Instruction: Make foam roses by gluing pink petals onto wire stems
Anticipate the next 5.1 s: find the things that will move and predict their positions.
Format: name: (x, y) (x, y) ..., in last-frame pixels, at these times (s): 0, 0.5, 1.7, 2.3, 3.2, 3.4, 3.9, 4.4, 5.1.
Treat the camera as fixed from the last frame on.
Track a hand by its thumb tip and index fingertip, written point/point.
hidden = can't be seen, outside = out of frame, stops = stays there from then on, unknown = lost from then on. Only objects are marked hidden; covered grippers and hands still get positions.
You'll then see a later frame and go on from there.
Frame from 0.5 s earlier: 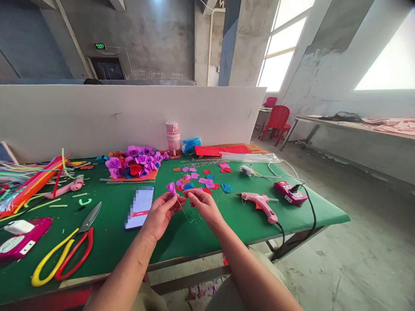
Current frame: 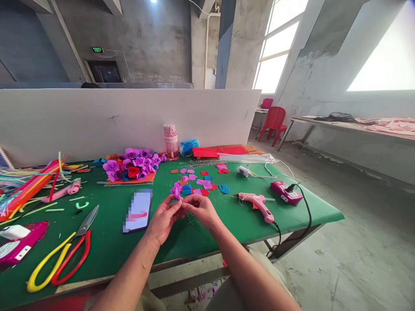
pink foam rosebud on wire stem: (177, 192) (171, 192) (153, 187) (159, 189) (162, 190) (150, 189) (172, 194) (174, 195) (159, 191)
left hand: (182, 202)/(179, 198) (177, 200)/(176, 199) (161, 193)/(160, 193) (167, 195)/(167, 195) (170, 195)/(172, 196) (158, 191)/(161, 191) (177, 200)/(180, 200) (179, 201)/(183, 201) (167, 196)/(170, 196)
right hand: (181, 204)/(183, 205) (192, 197)/(194, 200) (181, 213)/(181, 216) (184, 203)/(181, 203) (178, 211)/(180, 214) (182, 212)/(183, 215) (183, 199)/(181, 199) (185, 200)/(185, 205) (187, 205)/(190, 209)

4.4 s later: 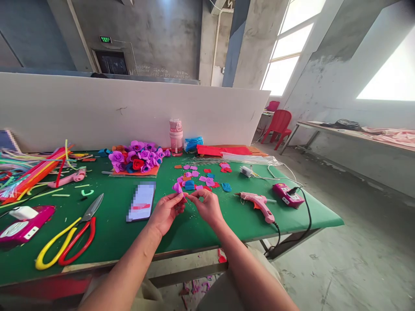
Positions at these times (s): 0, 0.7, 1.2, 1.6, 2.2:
pink foam rosebud on wire stem: (178, 188) (164, 183) (173, 185) (168, 182) (176, 185)
left hand: (184, 194)/(187, 195) (172, 188)/(175, 189) (181, 193)/(183, 192) (178, 191)/(179, 193) (183, 195)/(185, 196)
right hand: (189, 194)/(189, 199) (191, 200)/(193, 203) (182, 205)/(183, 210) (181, 209)/(181, 214) (182, 203)/(182, 204)

